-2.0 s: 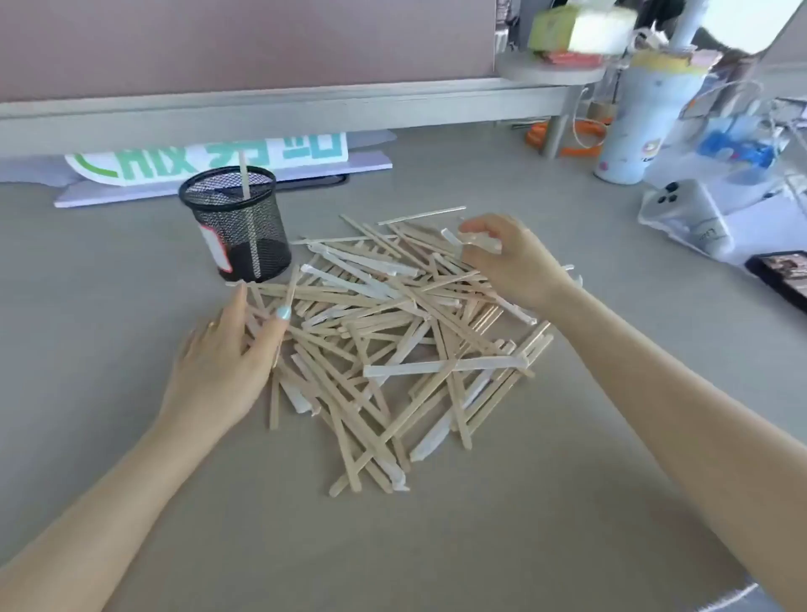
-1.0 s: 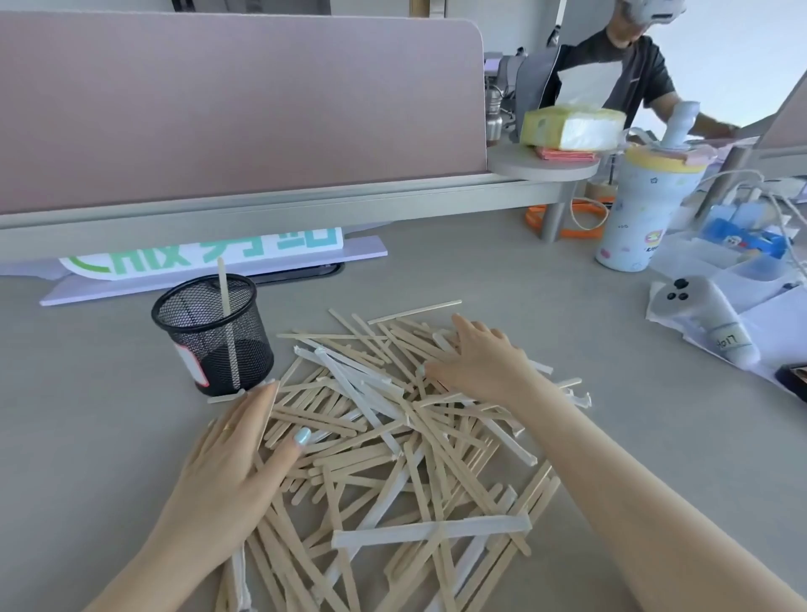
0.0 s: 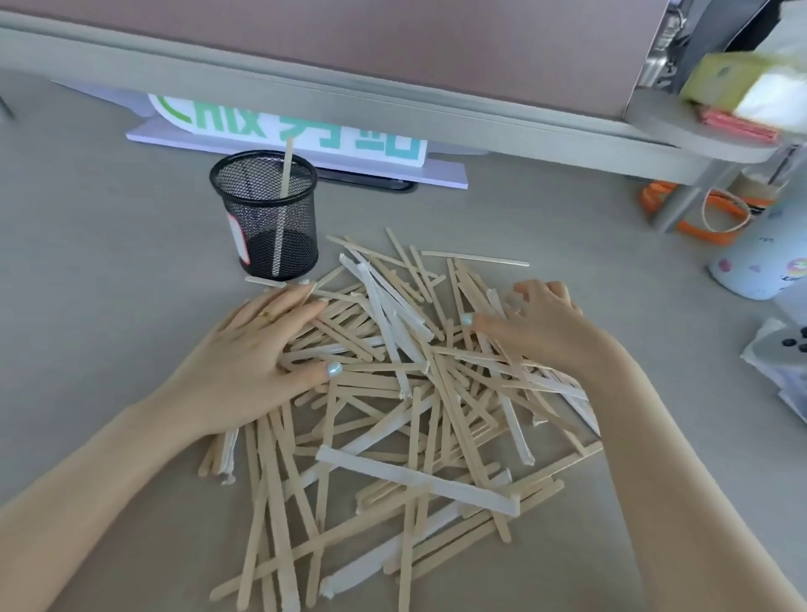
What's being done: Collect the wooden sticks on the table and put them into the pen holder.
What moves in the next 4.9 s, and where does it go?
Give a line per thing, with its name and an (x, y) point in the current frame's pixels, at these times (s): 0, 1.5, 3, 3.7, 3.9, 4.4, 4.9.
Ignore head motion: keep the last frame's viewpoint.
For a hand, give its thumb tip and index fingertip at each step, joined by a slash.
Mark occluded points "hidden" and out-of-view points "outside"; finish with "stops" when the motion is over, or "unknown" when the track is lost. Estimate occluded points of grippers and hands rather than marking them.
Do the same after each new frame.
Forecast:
pile of wooden sticks: (397, 391) (396, 389) (414, 398) stops
bundle of wooden sticks: hidden hidden (502, 223) (583, 212) (545, 223) (589, 218) (510, 287)
bundle of wooden sticks: hidden hidden (296, 386) (288, 322) (287, 292) (298, 159) (313, 248)
left hand: (331, 361)/(332, 282) (321, 342)/(311, 269) (327, 408)/(321, 301) (283, 326)/(266, 332) (287, 288)/(282, 305) (340, 188)/(327, 238) (340, 213)/(325, 269)
right hand: (465, 317)/(509, 282) (470, 310)/(540, 298) (477, 236)/(496, 263) (545, 190)/(544, 253) (488, 217)/(493, 267) (537, 189)/(522, 260) (481, 234)/(477, 264)

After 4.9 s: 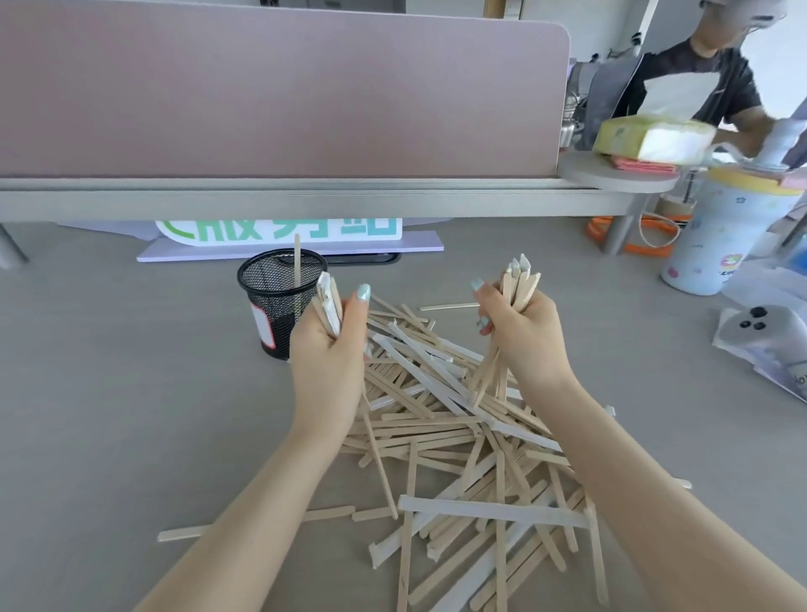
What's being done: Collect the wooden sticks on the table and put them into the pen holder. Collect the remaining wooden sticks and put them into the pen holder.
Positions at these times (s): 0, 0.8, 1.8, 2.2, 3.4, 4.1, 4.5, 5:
pile of wooden sticks: (454, 442) (454, 442) (454, 442) (454, 442) (441, 437) (440, 429) (427, 409) (416, 402)
bundle of wooden sticks: (507, 322) (526, 233) (306, 229) (286, 275) stops
bundle of wooden sticks: (334, 322) (204, 212) (273, 272) stops
left hand: (361, 287)/(355, 335) (153, 136)/(195, 194) (230, 219)/(270, 228) (249, 222)/(250, 195) (490, 586)/(418, 425) (467, 576)/(426, 407) (409, 484)/(401, 378) (377, 453)/(383, 396)
right hand: (475, 283)/(476, 307) (478, 210)/(477, 239) (285, 227)/(296, 237) (278, 238)/(308, 201) (513, 481)/(522, 416) (508, 551)/(500, 396) (476, 479)/(460, 394) (479, 457)/(486, 410)

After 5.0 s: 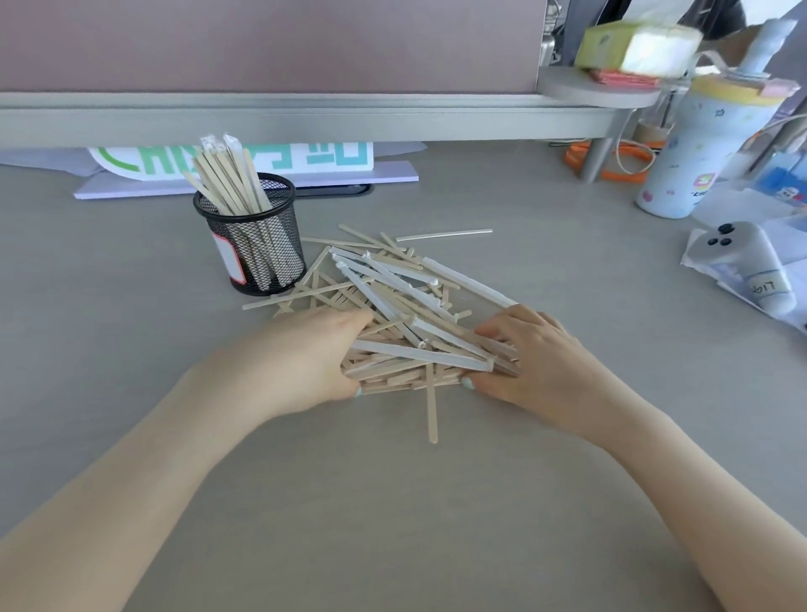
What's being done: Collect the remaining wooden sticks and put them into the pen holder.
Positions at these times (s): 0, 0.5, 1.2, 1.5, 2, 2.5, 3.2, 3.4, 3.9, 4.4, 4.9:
bundle of wooden sticks: (359, 353) (377, 350) (357, 312) (358, 271) (313, 198) (269, 198) (317, 239) (318, 226) (314, 289) (323, 300) (163, 106)
bundle of wooden sticks: (479, 343) (476, 342) (491, 316) (501, 289) (419, 267) (507, 268) (490, 301) (499, 296) (485, 310) (486, 310) (432, 156)
left hand: (360, 376)/(363, 323) (379, 351)/(387, 314) (342, 303)/(348, 303) (344, 278)/(342, 278) (331, 217)/(347, 228) (330, 209)/(320, 246) (353, 239)/(341, 265) (349, 219)/(321, 258) (343, 211)/(329, 234) (360, 223)/(335, 264) outside/(126, 33)
right hand: (460, 374)/(467, 332) (466, 367)/(462, 349) (484, 328)/(481, 325) (486, 302)/(511, 321) (397, 276)/(411, 306) (466, 249)/(481, 281) (452, 265)/(460, 289) (457, 254)/(481, 297) (442, 271)/(466, 302) (448, 265)/(464, 305) (439, 65)/(431, 132)

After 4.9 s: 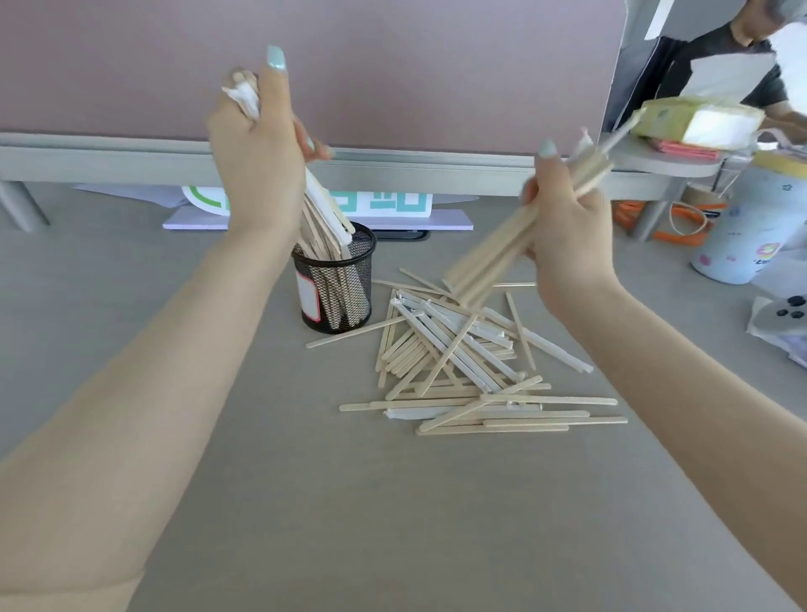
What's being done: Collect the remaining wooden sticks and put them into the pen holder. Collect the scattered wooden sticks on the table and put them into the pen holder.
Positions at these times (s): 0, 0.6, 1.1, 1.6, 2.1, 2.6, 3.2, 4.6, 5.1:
bundle of wooden sticks: (296, 170) (316, 247) (322, 246) (313, 248) (304, 250) (304, 250) (304, 250) hidden hidden
bundle of wooden sticks: (530, 225) (363, 208) (346, 240) (339, 244) (331, 249) (331, 249) (331, 249) hidden hidden
bundle of wooden sticks: hidden hidden hidden hidden hidden hidden hidden (403, 357) (404, 306)
bundle of wooden sticks: hidden hidden hidden hidden hidden hidden hidden (496, 348) (519, 315)
left hand: (273, 55)/(279, 112) (318, 193)/(301, 219) (305, 171)/(300, 164) (363, 223)/(369, 198) (428, 323)/(400, 286) (464, 432)/(437, 322) (468, 390)/(422, 295) (407, 370)/(385, 348) (412, 311)/(412, 314)
right hand: (540, 144)/(531, 204) (347, 188)/(355, 205) (326, 243)/(337, 229) (442, 258)/(429, 256) (508, 299)/(512, 290) (492, 431)/(509, 328) (479, 404)/(511, 303) (504, 363)/(515, 352) (523, 328)/(542, 342)

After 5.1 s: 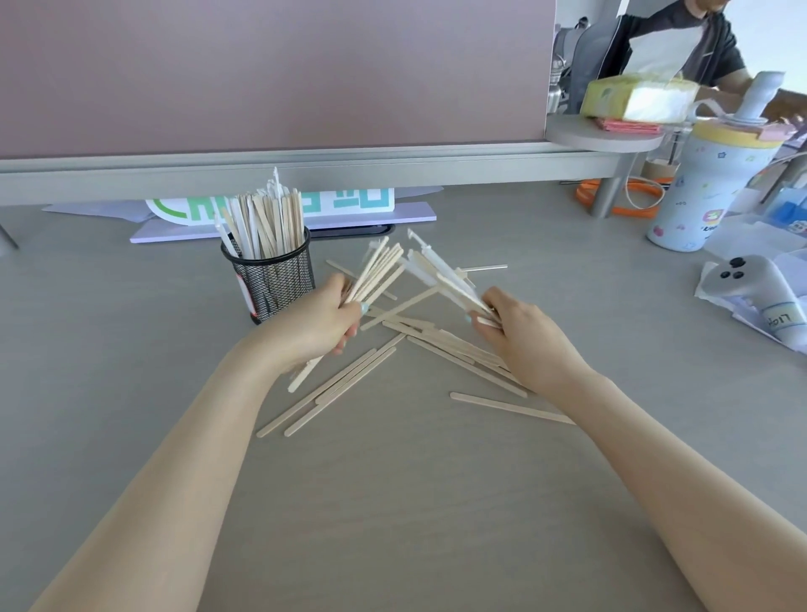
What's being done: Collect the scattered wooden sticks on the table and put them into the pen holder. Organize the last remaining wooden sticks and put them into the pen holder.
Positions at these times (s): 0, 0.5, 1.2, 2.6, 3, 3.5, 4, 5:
pile of wooden sticks: (435, 347) (435, 347) (435, 347) (435, 347) (435, 347) (435, 347) (435, 347) (472, 354)
bundle of wooden sticks: (357, 297) (343, 240) (361, 300) (256, 216) (222, 197) (253, 232) (251, 244) hidden
bundle of wooden sticks: (467, 297) (504, 242) (470, 307) (431, 270) (361, 144) (279, 213) (280, 237) hidden
left hand: (365, 301)/(365, 304) (374, 231)/(358, 268) (386, 257)/(375, 286) (210, 102)/(227, 162) (166, 93)/(195, 138) (253, 196)/(259, 176) (245, 207)/(257, 216) (449, 367)/(448, 314)
right hand: (471, 308)/(490, 320) (488, 246)/(505, 282) (439, 270)/(445, 302) (414, 227)/(421, 254) (364, 105)/(366, 122) (264, 192)/(285, 201) (250, 259)/(274, 254) (422, 291)/(412, 295)

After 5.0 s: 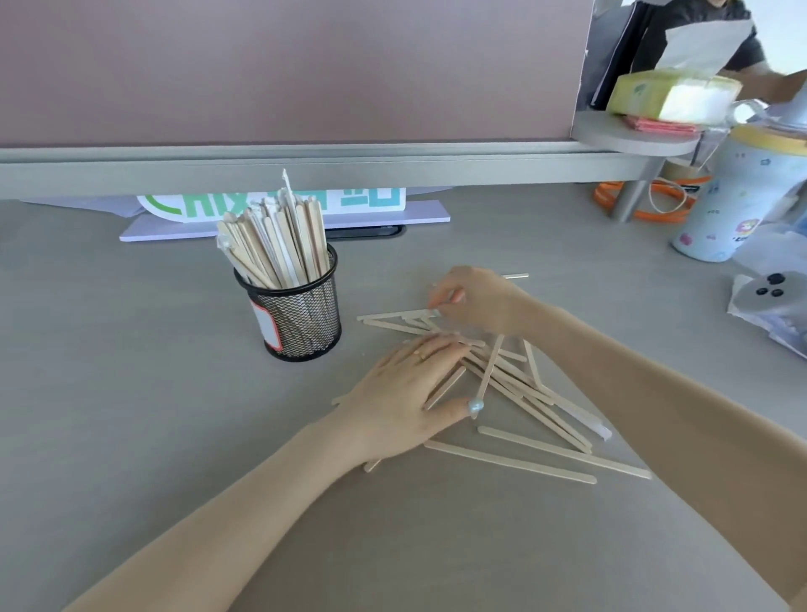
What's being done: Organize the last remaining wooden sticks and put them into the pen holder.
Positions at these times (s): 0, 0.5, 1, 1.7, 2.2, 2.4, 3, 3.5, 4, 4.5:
pile of wooden sticks: (498, 379) (496, 381) (515, 428) (509, 458) (478, 432) (495, 418) (490, 430) (465, 430) stops
left hand: (476, 397)/(472, 334) (461, 365)/(438, 314) (477, 460)/(466, 354) (471, 475)/(440, 360) (453, 451)/(411, 345) (457, 448)/(429, 338) (456, 443)/(417, 332) (484, 443)/(440, 343) (446, 437)/(425, 355) (433, 414)/(426, 399)
right hand: (439, 303)/(428, 307) (503, 298)/(486, 293) (515, 376)/(502, 337) (513, 459)/(491, 410) (496, 424)/(474, 381) (534, 330)/(526, 312) (501, 350)/(473, 354) (466, 360)/(442, 377) (465, 435)/(460, 347) (474, 417)/(458, 398)

